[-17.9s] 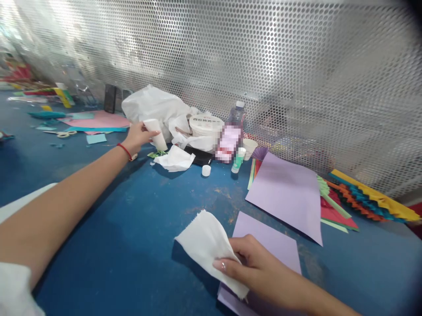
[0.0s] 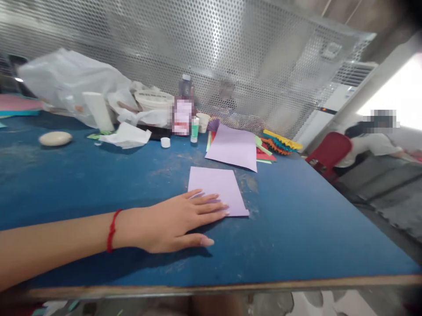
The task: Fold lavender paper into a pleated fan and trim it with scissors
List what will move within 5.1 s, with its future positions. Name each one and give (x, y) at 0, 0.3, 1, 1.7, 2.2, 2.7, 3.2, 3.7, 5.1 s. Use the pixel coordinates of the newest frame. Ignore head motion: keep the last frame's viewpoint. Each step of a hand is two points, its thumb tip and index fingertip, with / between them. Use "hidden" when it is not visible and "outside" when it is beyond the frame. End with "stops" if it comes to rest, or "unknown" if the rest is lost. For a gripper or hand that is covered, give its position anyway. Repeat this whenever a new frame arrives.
lavender paper sheet with pleated edge: (216, 190) (217, 189) (216, 189) (238, 169) (211, 209) (220, 171) (207, 185) stops
left hand: (213, 248)/(231, 212) (211, 257)/(229, 211) (173, 244)/(198, 210) (226, 175)/(223, 181) (218, 177)/(215, 189) (198, 187)/(215, 184) (200, 202)/(198, 208) (193, 209)/(193, 219) (195, 204)/(186, 209)

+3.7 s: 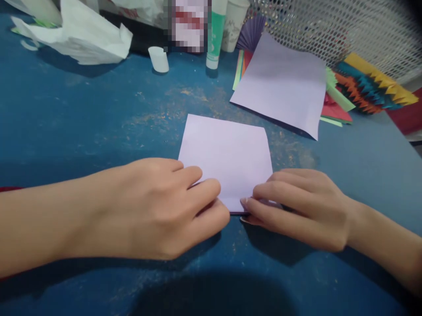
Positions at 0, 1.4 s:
left hand: (199, 208)/(200, 215) (204, 189)/(188, 196)
right hand: (254, 211)/(249, 209) (251, 196)/(256, 204)

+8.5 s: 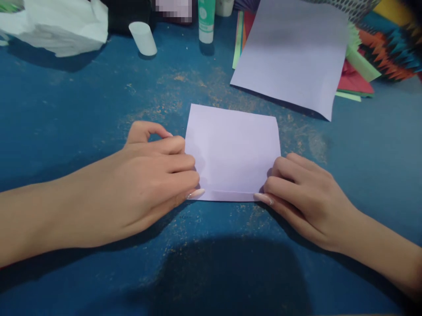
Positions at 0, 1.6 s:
right hand: (261, 194)/(272, 204) (265, 183)/(273, 199)

